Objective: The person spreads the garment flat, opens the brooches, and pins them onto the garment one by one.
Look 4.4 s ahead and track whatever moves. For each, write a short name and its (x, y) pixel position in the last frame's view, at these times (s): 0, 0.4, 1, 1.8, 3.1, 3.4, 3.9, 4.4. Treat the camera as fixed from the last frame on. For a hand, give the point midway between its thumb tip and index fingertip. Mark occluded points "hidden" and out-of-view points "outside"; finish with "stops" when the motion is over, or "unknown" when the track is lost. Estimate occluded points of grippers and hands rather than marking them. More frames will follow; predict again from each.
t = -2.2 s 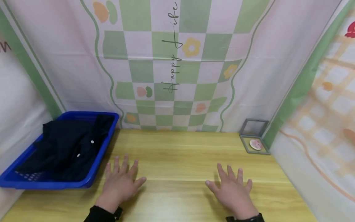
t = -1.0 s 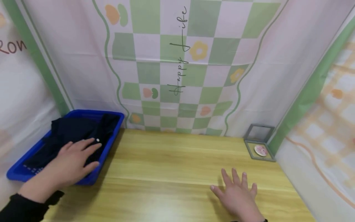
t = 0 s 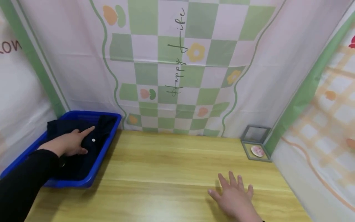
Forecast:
navy button-up shirt: (78, 151) (78, 144) (79, 133) hidden (104, 124) (120, 146) (125, 151) (126, 150)
right hand: (221, 182) (221, 183) (219, 185) (218, 187) (216, 189) (215, 188) (192, 180) (158, 191)

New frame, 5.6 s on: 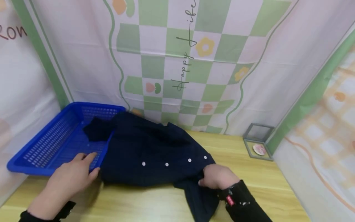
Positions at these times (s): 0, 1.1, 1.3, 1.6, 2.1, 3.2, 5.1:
navy button-up shirt: (155, 154) (188, 165) (194, 167) (193, 173) (189, 173) (193, 162) (184, 172)

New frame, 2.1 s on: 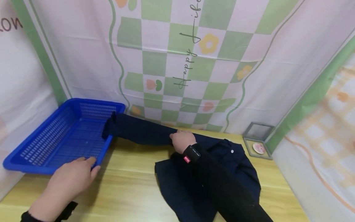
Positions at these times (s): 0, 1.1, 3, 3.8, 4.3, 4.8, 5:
navy button-up shirt: (190, 171) (195, 161) (185, 171) (187, 175) (185, 175) (189, 172) (190, 172)
left hand: (105, 165) (105, 165) (104, 165) (103, 165) (103, 165) (142, 161) (172, 160)
right hand: (181, 141) (214, 123) (222, 161) (223, 164) (229, 160) (229, 145) (220, 148)

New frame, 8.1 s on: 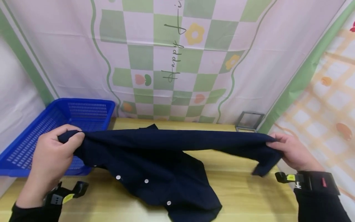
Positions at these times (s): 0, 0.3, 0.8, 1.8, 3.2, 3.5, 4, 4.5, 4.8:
navy button-up shirt: (161, 166) (168, 168) (170, 176) (181, 170) (198, 163) (197, 170) (184, 171) (176, 163) (176, 162)
left hand: (93, 135) (115, 138) (167, 146) (156, 154) (177, 169) (195, 142) (173, 137) (150, 126) (150, 129)

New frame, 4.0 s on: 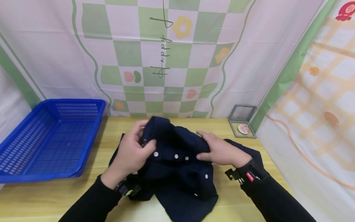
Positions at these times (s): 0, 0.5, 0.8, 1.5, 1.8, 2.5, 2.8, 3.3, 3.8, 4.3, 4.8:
navy button-up shirt: (176, 168) (168, 160) (168, 159) (167, 162) (170, 167) (175, 160) (173, 162) (172, 158) (170, 156) (175, 155) (179, 155)
left hand: (163, 133) (139, 123) (139, 126) (131, 124) (139, 141) (143, 165) (148, 174) (141, 177) (136, 171) (137, 169) (127, 163)
right hand: (203, 146) (230, 130) (235, 114) (205, 170) (207, 168) (215, 145) (203, 169) (224, 152) (233, 145) (221, 169) (243, 155)

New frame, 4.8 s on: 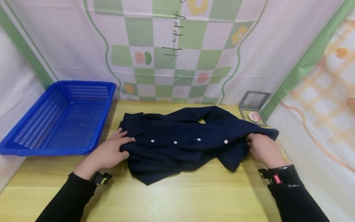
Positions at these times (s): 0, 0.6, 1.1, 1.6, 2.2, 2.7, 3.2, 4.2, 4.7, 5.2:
navy button-up shirt: (189, 141) (195, 148) (196, 148) (197, 146) (196, 146) (195, 143) (195, 139) (195, 144) (195, 143) (195, 146)
left hand: (138, 146) (147, 146) (149, 152) (155, 159) (155, 142) (153, 137) (155, 137) (152, 129) stops
right hand: (254, 144) (232, 157) (234, 156) (208, 166) (192, 176) (179, 164) (205, 149) (192, 190) unknown

